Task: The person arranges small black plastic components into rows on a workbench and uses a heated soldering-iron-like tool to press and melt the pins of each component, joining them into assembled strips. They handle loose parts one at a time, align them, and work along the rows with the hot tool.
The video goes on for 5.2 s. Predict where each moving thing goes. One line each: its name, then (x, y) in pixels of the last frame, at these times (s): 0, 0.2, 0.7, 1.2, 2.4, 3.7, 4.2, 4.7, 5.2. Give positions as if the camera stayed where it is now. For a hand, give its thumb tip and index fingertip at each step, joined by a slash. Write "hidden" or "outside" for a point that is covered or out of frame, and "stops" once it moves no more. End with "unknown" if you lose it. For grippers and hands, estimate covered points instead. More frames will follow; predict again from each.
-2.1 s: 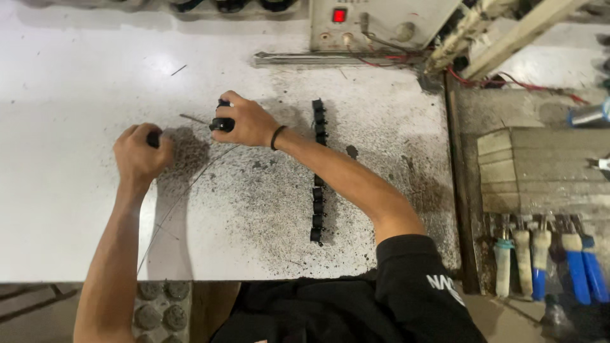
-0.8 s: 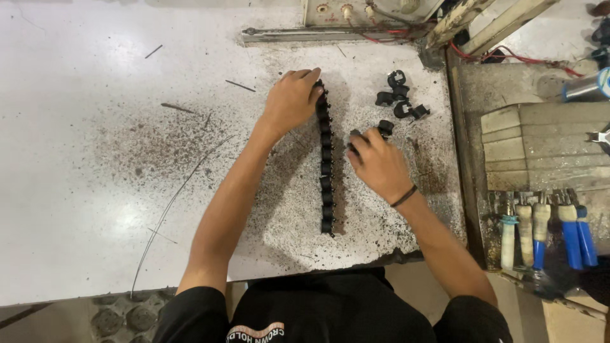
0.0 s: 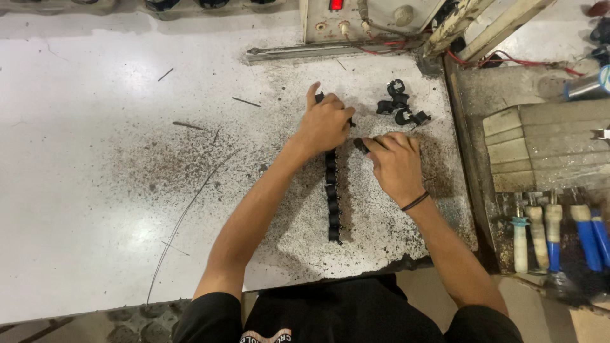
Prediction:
small black coil bobbin: (420, 118) (420, 118) (420, 118) (420, 118) (420, 118) (420, 118) (420, 118) (420, 118) (378, 173)
small black coil bobbin: (404, 116) (404, 116) (404, 116) (404, 116) (404, 116) (353, 178) (351, 173) (351, 173) hidden
small black coil bobbin: (385, 107) (385, 107) (371, 130) (360, 146) (370, 162) hidden hidden hidden hidden
left hand: (343, 125)/(349, 117) (343, 124)/(350, 116) (344, 141)/(355, 121) (346, 136)/(356, 123) (348, 151)/(359, 122) (349, 167)/(357, 125) (349, 166)/(358, 124) (348, 166)/(357, 125) (351, 182)/(367, 118)
right hand: (370, 153)/(365, 140) (360, 148)/(357, 140) (377, 133)/(373, 124) (356, 151)/(361, 154) (378, 169)/(376, 155) (357, 183)/(362, 183) (358, 144)/(356, 149) (367, 140)/(362, 143) (379, 182)/(375, 172)

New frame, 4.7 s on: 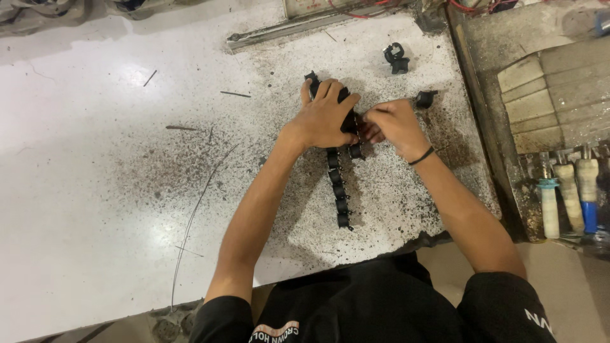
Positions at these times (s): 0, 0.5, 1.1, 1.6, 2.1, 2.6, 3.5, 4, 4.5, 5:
soldering iron with white handle and teal collar: (549, 192) (549, 192) (549, 192) (549, 192) (549, 192) (549, 192) (549, 192) (549, 192) (549, 192) (536, 188)
small black coil bobbin: (394, 52) (394, 52) (394, 52) (394, 52) (394, 52) (394, 52) (394, 53) (382, 206) (370, 192) (370, 192)
small black coil bobbin: (399, 66) (399, 66) (399, 67) (383, 119) (368, 144) (385, 162) (366, 179) stops
small black coil bobbin: (425, 99) (382, 149) (363, 165) stops
left hand: (351, 145)/(357, 98) (357, 161)/(366, 90) (357, 158)/(364, 94) (358, 175)/(370, 97) (355, 174)/(368, 99) (356, 174)/(367, 101) (358, 173)/(368, 100) (359, 173)/(367, 102) (355, 171)/(359, 94) (231, 161)/(226, 153)
right hand: (370, 113)/(365, 118) (386, 157)/(381, 147) (404, 83)/(407, 60) (393, 128)/(388, 108) (380, 152)/(375, 137) (379, 172)/(380, 151) (385, 68)/(395, 53) (382, 207)/(383, 197) (381, 203)/(392, 190) (530, 212)/(540, 211)

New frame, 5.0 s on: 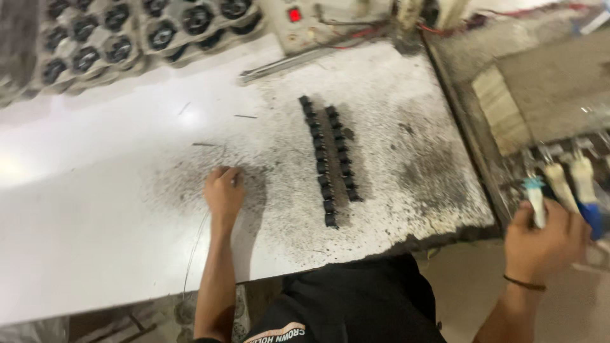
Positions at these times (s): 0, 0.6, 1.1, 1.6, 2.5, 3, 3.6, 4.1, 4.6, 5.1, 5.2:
soldering iron with white handle and teal collar: (535, 191) (471, 197) (450, 186) (412, 206) (405, 198) (442, 238) (428, 228) (409, 226) (415, 221) (411, 220) (411, 219)
thin solder wire: (198, 233) (199, 237) (199, 236) (266, 253) (288, 235) (299, 226) (304, 231) (308, 235) hidden hidden hidden
left hand: (241, 172)/(237, 166) (232, 163)/(229, 159) (238, 161)/(235, 156) (331, 213)/(336, 207) (360, 205)/(368, 200) (346, 203)/(350, 193) (353, 206)/(355, 202) (358, 212)/(360, 205) (354, 207)/(354, 205) stops
right hand: (532, 217)/(542, 215) (472, 209)/(484, 209) (448, 196)/(460, 195) (413, 220)/(429, 213) (418, 212)/(412, 178) (440, 240)/(437, 220) (418, 227)/(422, 213) (400, 225)/(405, 208) (407, 223)/(409, 204) (401, 219)/(405, 202) (400, 219)/(405, 201)

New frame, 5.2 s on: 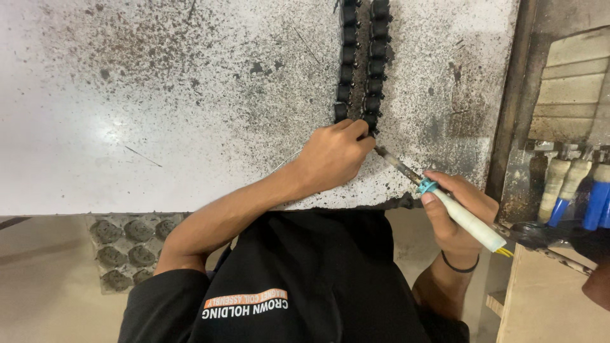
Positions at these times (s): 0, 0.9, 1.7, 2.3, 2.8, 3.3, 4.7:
soldering iron with white handle and teal collar: (435, 191) (443, 187) (434, 178) (455, 183) (447, 170) (438, 160) (440, 136)
left hand: (358, 153)/(362, 148) (353, 139)/(363, 128) (361, 142)/(367, 135) (359, 151)/(362, 141) (363, 115)/(374, 105) (367, 121)/(372, 115) (365, 105)/(377, 93)
right hand: (426, 189)/(434, 169) (440, 192)/(441, 170) (424, 176)/(431, 160) (460, 184)/(457, 165) (449, 171)/(446, 154) (432, 155)/(437, 139) (441, 136)/(446, 118)

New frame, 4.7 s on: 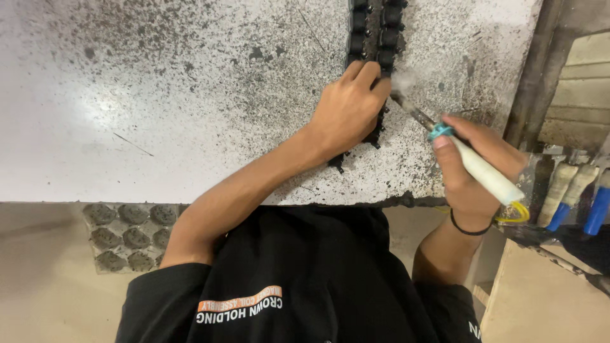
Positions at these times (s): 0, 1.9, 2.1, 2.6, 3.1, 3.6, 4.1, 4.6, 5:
soldering iron with white handle and teal collar: (448, 138) (486, 108) (478, 111) (466, 94) (482, 90) (477, 72) (476, 55) (493, 51) (488, 39)
thin solder wire: hidden (285, 130) (279, 147) (281, 165) (295, 145) (297, 143) (302, 143) (303, 129) (303, 117)
left hand: (370, 99)/(384, 86) outside (374, 36)/(384, 31) (380, 53)/(388, 49) (394, 22)/(409, 6) (381, 32)/(389, 26) (388, 37)/(400, 22) unknown
right hand: (450, 138)/(457, 118) (486, 107)/(494, 88) (481, 113)/(484, 93) (461, 90)/(467, 78) (488, 86)/(488, 68) (478, 72)/(480, 54) (468, 52)/(473, 35) (500, 51)/(497, 33) (486, 39)/(485, 18)

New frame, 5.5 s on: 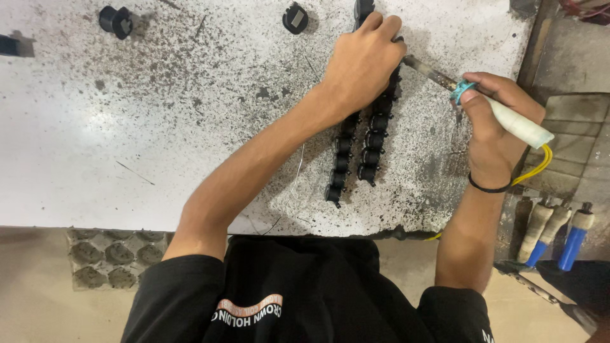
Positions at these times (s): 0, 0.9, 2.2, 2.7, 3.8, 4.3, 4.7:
soldering iron with white handle and teal collar: (472, 97) (485, 181) (392, 218) (423, 218) (495, 61) (441, 24) (399, 98)
thin solder wire: (303, 152) (244, 152) (244, 152) (244, 152) hidden hidden hidden
small black coil bobbin: (295, 19) (291, 18) (362, 202) (361, 190) stops
small black coil bobbin: (116, 21) (116, 21) (116, 21) (116, 21) (414, 41) (393, 21) hidden
small black coil bobbin: (9, 46) (9, 46) (9, 46) (9, 46) (9, 46) (15, 47) (278, 89)
left hand: (384, 54)/(388, 52) (302, 22)/(295, 5) (357, 182)/(367, 176) (247, 71)/(238, 52) (267, 79)/(258, 64) (25, 48)/(8, 20) (285, 97)/(270, 65)
right hand: (470, 99)/(467, 80) (464, 186)/(472, 166) (361, 208)/(380, 213) (384, 203)/(406, 202) (436, 60)/(461, 61) (409, 30)/(424, 27) (349, 118)/(372, 102)

